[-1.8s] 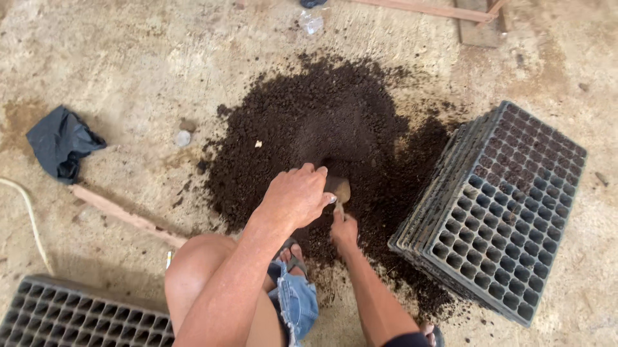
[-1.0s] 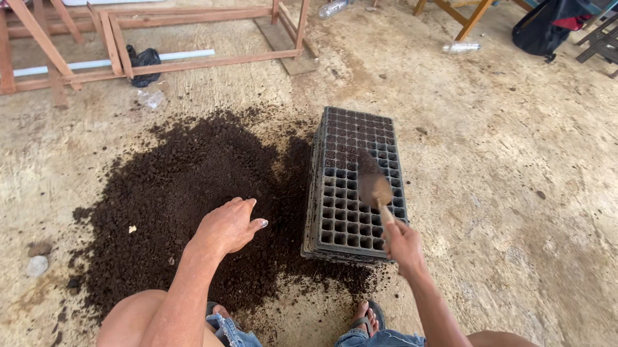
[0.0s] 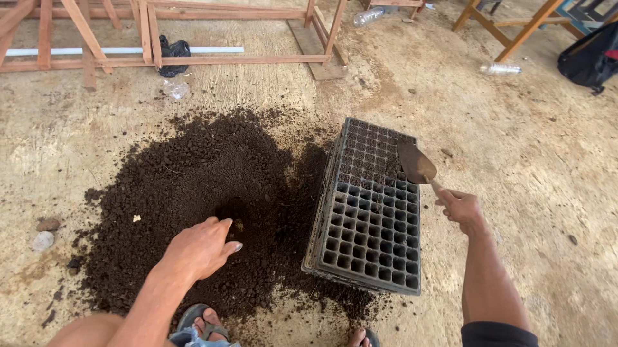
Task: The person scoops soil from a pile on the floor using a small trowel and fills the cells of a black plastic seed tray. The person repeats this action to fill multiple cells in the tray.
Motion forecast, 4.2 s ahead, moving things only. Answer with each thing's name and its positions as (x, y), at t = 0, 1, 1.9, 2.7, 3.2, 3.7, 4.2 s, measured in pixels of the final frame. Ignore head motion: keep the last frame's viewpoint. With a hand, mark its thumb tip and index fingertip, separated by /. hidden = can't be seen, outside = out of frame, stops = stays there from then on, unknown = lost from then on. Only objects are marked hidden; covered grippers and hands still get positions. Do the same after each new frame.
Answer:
small metal trowel with wooden handle: (423, 172) (424, 181) (380, 185) (256, 237) (270, 240) (403, 208) (429, 200)
left hand: (236, 245)/(229, 224) (235, 256)/(225, 230) (234, 252)/(226, 230) (210, 258)/(205, 234) (239, 243)/(227, 229) (283, 236)/(278, 216) (283, 234)/(277, 214)
right hand: (439, 190)/(444, 192) (452, 198)/(453, 196) (416, 203)/(411, 206) (260, 251)/(263, 253) (281, 270)/(279, 263) (409, 236)/(411, 235) (421, 213)/(428, 219)

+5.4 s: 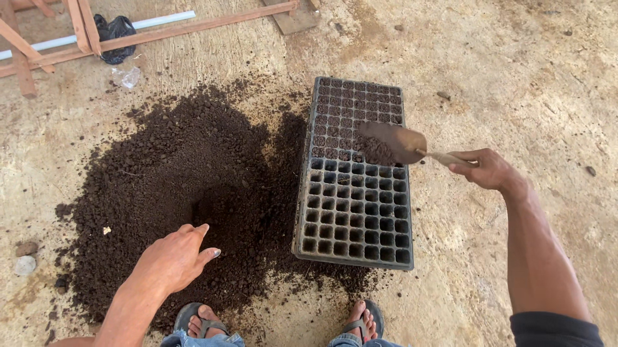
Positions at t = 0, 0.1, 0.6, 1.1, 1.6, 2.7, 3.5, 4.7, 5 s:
small metal trowel with wooden handle: (411, 148) (416, 139) (398, 153) (388, 148) (266, 226) (275, 224) (424, 157) (432, 111) (420, 123)
left hand: (214, 252)/(205, 227) (215, 252)/(206, 226) (211, 256)/(202, 229) (200, 262)/(195, 237) (180, 268)/(171, 249) (206, 248)/(196, 229) (227, 240)/(220, 217) (203, 267)/(194, 245) (205, 267)/(196, 244)
right hand: (450, 167)/(448, 156) (448, 159)/(449, 149) (433, 171)/(431, 162) (413, 172)/(417, 159) (285, 258)/(296, 243) (297, 266)/(293, 267) (421, 183)/(428, 178) (467, 138)/(465, 124) (465, 135)/(460, 130)

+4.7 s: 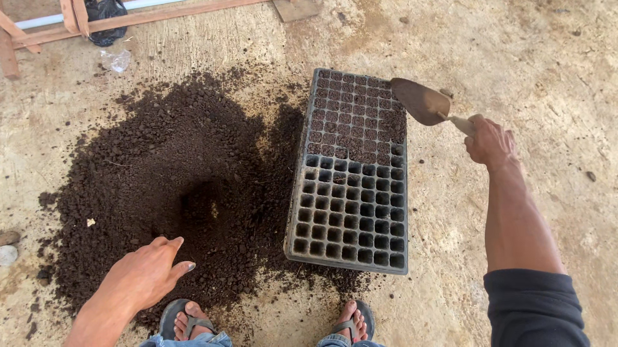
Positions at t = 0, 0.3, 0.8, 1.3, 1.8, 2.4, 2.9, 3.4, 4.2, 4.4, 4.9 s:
small metal trowel with wooden handle: (435, 110) (422, 122) (421, 133) (419, 140) (409, 143) (365, 179) (382, 182) (371, 185) (389, 181) (392, 180) (439, 139)
left hand: (188, 266)/(180, 242) (191, 266)/(182, 241) (194, 266)/(185, 240) (196, 266)/(187, 238) (196, 266)/(187, 237) (219, 256)/(211, 224) (213, 262)/(208, 228) (212, 261)/(205, 229) stops
right hand: (470, 140)/(468, 126) (467, 137)/(462, 132) (466, 151)/(463, 145) (463, 159)/(458, 152) (448, 175)/(429, 150) (377, 219)/(381, 215) (389, 218)/(393, 218) (384, 218)/(387, 218) (393, 218)/(399, 215) (393, 216)/(402, 215) (450, 178)/(460, 170)

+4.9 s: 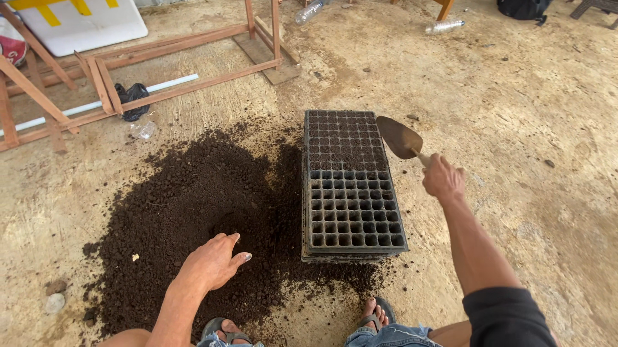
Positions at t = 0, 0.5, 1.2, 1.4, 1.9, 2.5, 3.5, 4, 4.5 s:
small metal trowel with wooden handle: (408, 145) (400, 165) (383, 167) (361, 175) (255, 268) (269, 291) (351, 212) (373, 196) (387, 198)
left hand: (246, 256)/(236, 235) (243, 258)/(233, 237) (239, 257)/(232, 240) (239, 259)/(230, 241) (217, 268)/(206, 253) (189, 280)/(171, 273) (254, 237)/(242, 231) (251, 236)/(245, 220) (247, 236)/(240, 222)
right hand: (424, 172)/(431, 165) (431, 179)/(432, 175) (407, 193)/(411, 183) (389, 199)/(391, 187) (274, 302)/(282, 287) (279, 307)/(284, 306) (368, 243)/(365, 251) (374, 231)/(384, 217) (389, 233)/(399, 221)

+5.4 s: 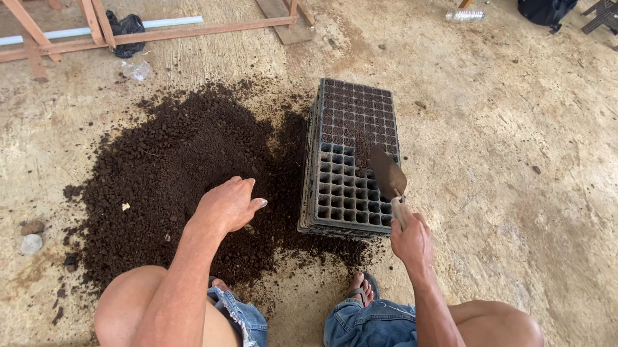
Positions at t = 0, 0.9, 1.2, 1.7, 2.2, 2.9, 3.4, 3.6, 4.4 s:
small metal trowel with wooden handle: (392, 184) (377, 189) (371, 201) (368, 191) (358, 171) (370, 181) (367, 175) (350, 167) (367, 169)
right hand: (395, 223)/(397, 206) (406, 221)/(401, 214) (409, 226)/(397, 221) (398, 227)/(391, 217) (368, 199)/(370, 193) (383, 214)/(383, 206) (381, 206)/(382, 198) (366, 194)/(367, 188) (381, 195)/(382, 190)

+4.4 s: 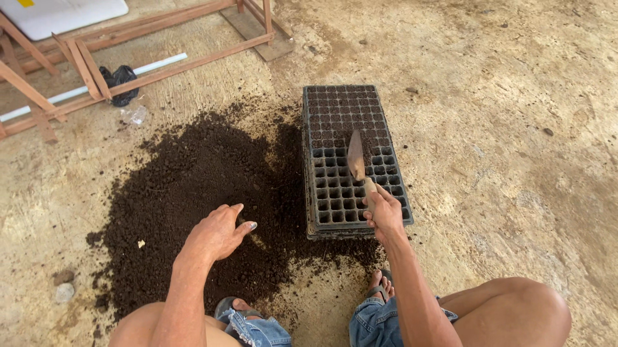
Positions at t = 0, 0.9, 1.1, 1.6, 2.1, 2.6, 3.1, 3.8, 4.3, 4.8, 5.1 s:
small metal trowel with wooden handle: (358, 168) (361, 173) (365, 172) (383, 176) (399, 170) (407, 142) (413, 147) (402, 154) (397, 154) (404, 174) (401, 174)
right hand: (375, 191)/(377, 186) (386, 202)/(383, 192) (386, 202)/(385, 192) (401, 210)/(407, 196) (427, 202)/(415, 190) (451, 144)/(432, 137) (462, 162)/(444, 144) (414, 152)/(439, 163) (427, 152)/(429, 151) (437, 177)/(433, 170) (434, 177)/(430, 173)

